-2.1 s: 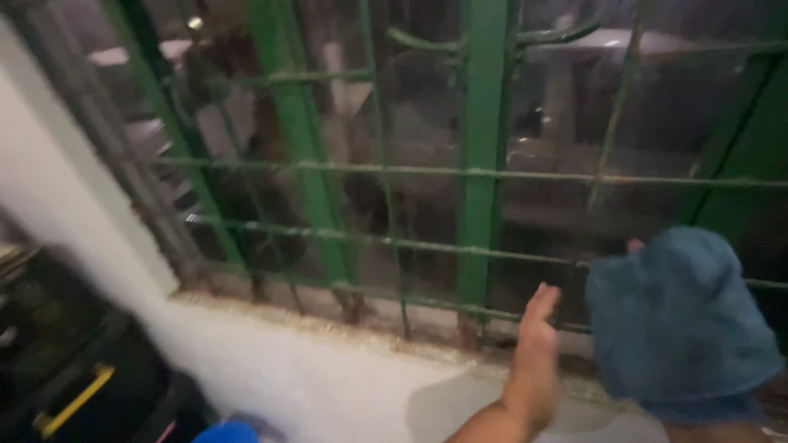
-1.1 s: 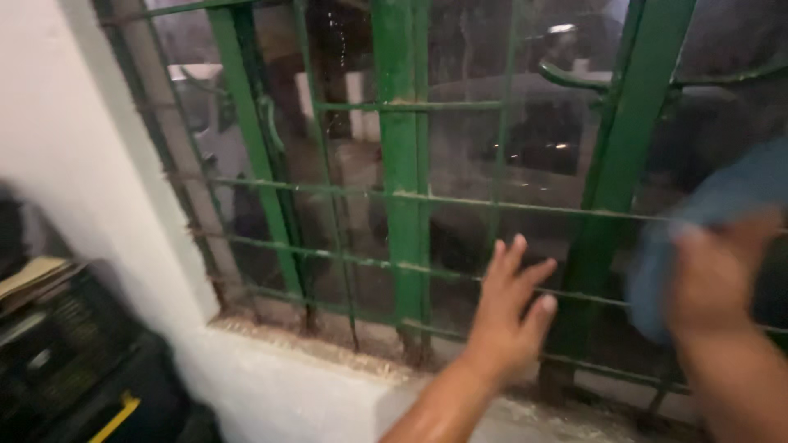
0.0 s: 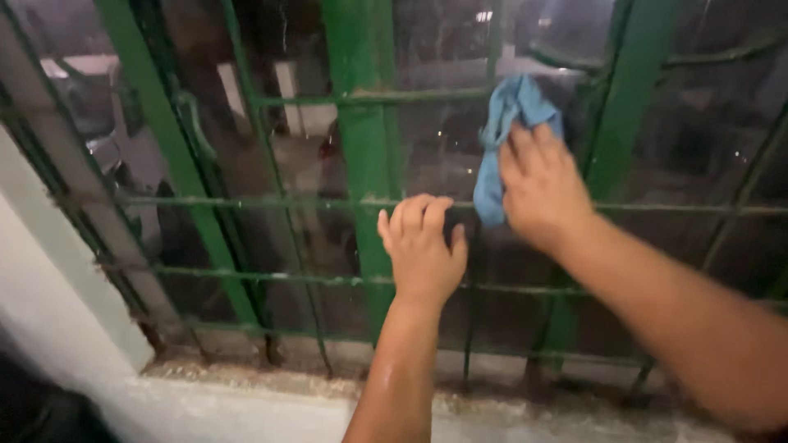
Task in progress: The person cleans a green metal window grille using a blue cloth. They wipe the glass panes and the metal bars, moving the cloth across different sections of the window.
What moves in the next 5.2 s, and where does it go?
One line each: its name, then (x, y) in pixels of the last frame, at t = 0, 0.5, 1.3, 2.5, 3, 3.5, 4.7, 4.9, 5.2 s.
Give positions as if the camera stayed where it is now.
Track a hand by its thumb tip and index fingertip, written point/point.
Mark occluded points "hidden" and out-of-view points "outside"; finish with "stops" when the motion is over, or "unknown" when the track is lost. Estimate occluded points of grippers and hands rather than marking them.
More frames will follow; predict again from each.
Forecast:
blue cloth: (515, 133) (518, 131) (466, 175) (484, 228) (542, 243) (535, 242) (603, 236) (569, 270) (599, 237)
left hand: (460, 230)/(448, 202) (455, 238)/(443, 209) (439, 261)/(417, 233) (456, 323)/(462, 314) (475, 329)/(481, 324) (483, 329)/(489, 325) (527, 302)/(526, 292) stops
right hand: (513, 188)/(506, 147) (511, 168)/(506, 134) (454, 235)/(457, 183) (495, 281)/(478, 253) (545, 283)/(541, 251) (556, 267)/(541, 243) (591, 275)/(584, 245) (571, 311)/(553, 286) (610, 260)/(602, 234)

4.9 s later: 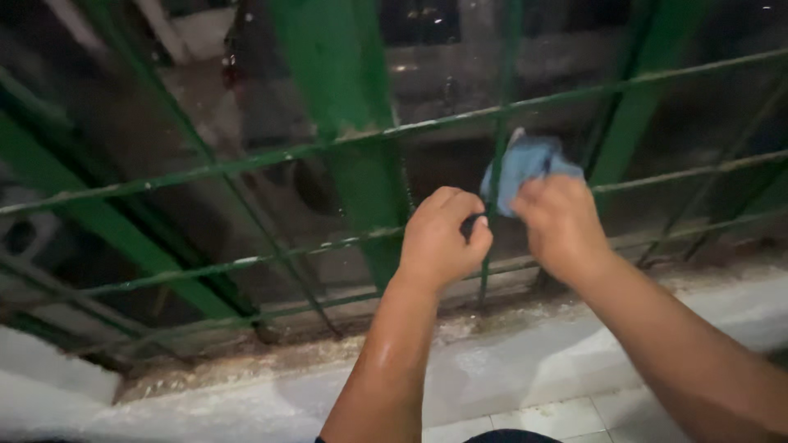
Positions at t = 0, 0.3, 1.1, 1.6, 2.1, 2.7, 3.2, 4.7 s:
blue cloth: (527, 170) (561, 121) (509, 188) (530, 85) (553, 82) (543, 56) (510, 65) (359, 38)
left hand: (484, 224)/(479, 213) (481, 221)/(478, 213) (470, 222)/(468, 213) (475, 223)/(469, 215) (471, 223)/(465, 215) (476, 221)/(466, 213) (472, 220)/(468, 212) (401, 68)/outside
right hand: (533, 216)/(511, 194) (575, 148)/(566, 118) (531, 204)/(514, 189) (549, 119)/(516, 89) (521, 129)/(515, 105) (518, 100)/(501, 88) (526, 95)/(512, 81) (493, 240)/(484, 213)

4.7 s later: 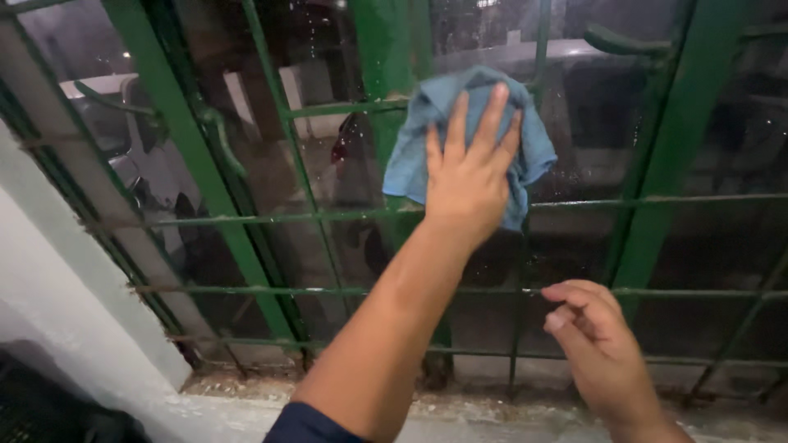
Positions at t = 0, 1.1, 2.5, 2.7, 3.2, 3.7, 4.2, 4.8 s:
blue cloth: (468, 145) (496, 194) (505, 164) (523, 193) (500, 348) (604, 273) (576, 242) (565, 353)
left hand: (495, 168)/(519, 117) (535, 219)/(520, 189) (536, 166)/(562, 109) (539, 198)/(555, 177) (473, 327)/(485, 314) (524, 327)/(514, 283) (523, 324)/(520, 288) (536, 311)/(536, 301)
right hand: (554, 319)/(548, 293) (525, 370)/(516, 360) (523, 418)/(516, 415) (511, 420)/(503, 421) (587, 370)/(566, 345) (615, 307)/(621, 258) (577, 266)/(577, 224) (576, 324)/(546, 301)

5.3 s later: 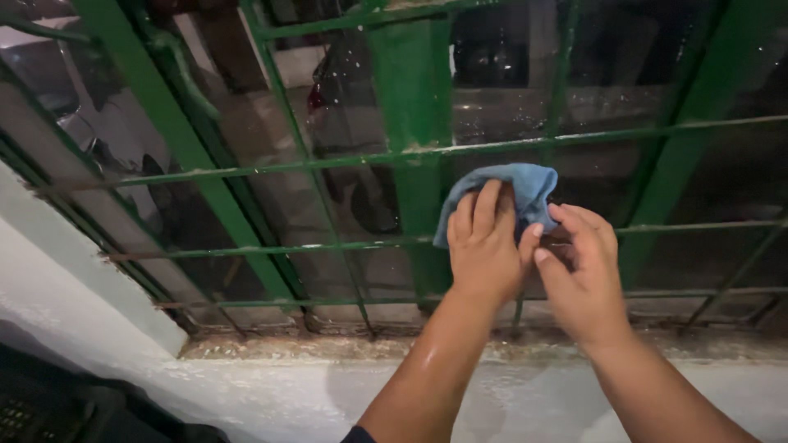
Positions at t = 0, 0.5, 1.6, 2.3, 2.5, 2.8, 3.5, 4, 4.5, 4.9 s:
blue cloth: (502, 197) (480, 185) (512, 164) (532, 179) (522, 224) (489, 250) (605, 238) (588, 218) (537, 308) (546, 347)
left hand: (542, 228)/(508, 186) (512, 231)/(493, 184) (524, 213)/(507, 165) (537, 226)/(528, 170) (514, 264)/(526, 225) (463, 275)/(463, 243) (490, 308)/(499, 299) (490, 308)/(501, 297) (507, 291)/(499, 265) (496, 314)/(504, 305)
right hand: (544, 253)/(552, 211) (489, 234)/(502, 179) (476, 226)/(500, 167) (497, 310)/(491, 268) (510, 301)/(507, 260) (514, 317)/(514, 277) (628, 258)/(616, 229) (592, 246)/(581, 239) (561, 296)/(554, 277) (571, 294)/(565, 291)

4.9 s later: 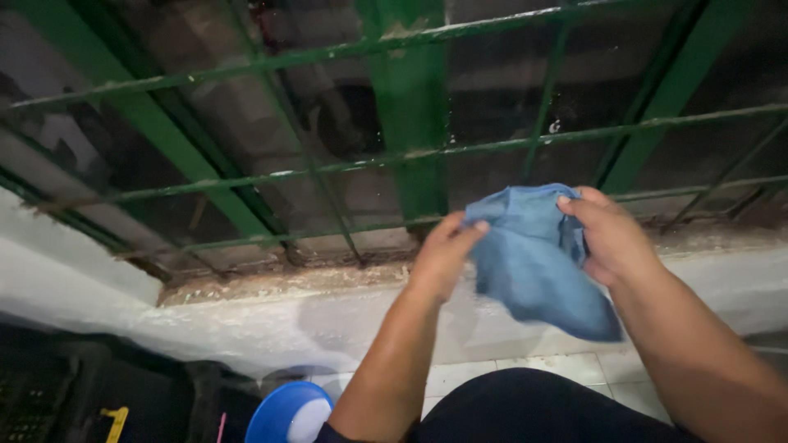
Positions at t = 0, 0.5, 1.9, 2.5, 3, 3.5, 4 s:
blue cloth: (536, 256) (488, 198) (476, 193) (474, 209) (464, 226) (458, 229) (558, 268)
left hand: (485, 229)/(492, 219) (477, 205)/(450, 179) (501, 220)/(505, 183) (495, 234)/(495, 205) (493, 247)/(482, 211) (478, 237)/(481, 218) (501, 244)/(508, 219)
right hand: (561, 199)/(555, 198) (517, 205)/(528, 174) (497, 287)/(483, 266) (497, 294)/(480, 279) (490, 303)/(474, 290) (520, 279)/(508, 269) (569, 241)/(574, 236)

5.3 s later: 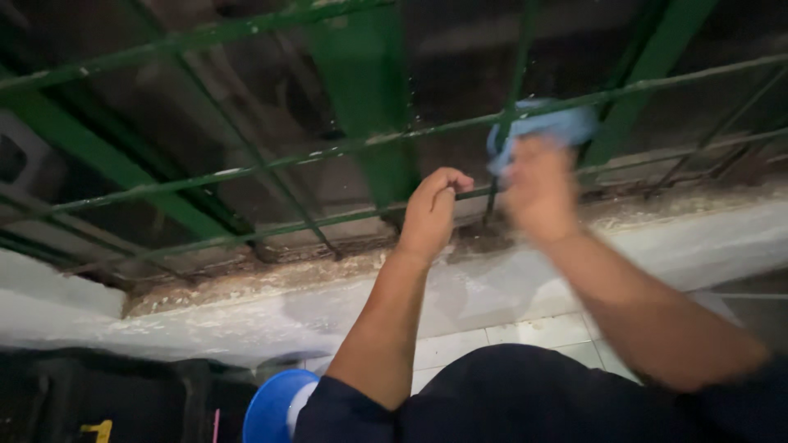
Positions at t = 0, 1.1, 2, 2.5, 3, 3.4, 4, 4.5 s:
blue cloth: (542, 133) (526, 157) (456, 235) (435, 206) (441, 204) (432, 206) (443, 204) (561, 215)
left hand: (448, 192)/(464, 183) (443, 193)/(454, 185) (449, 254)/(437, 226) (449, 226)/(443, 207) (447, 227)/(444, 210) (436, 222)/(430, 204) (443, 220)/(440, 204) (486, 247)/(493, 235)
right hand: (518, 170)/(515, 149) (529, 174)/(513, 155) (495, 231)/(473, 222) (463, 213)/(450, 196) (462, 225)/(446, 198) (449, 234)/(435, 195) (450, 231)/(447, 201) (560, 202)/(568, 192)

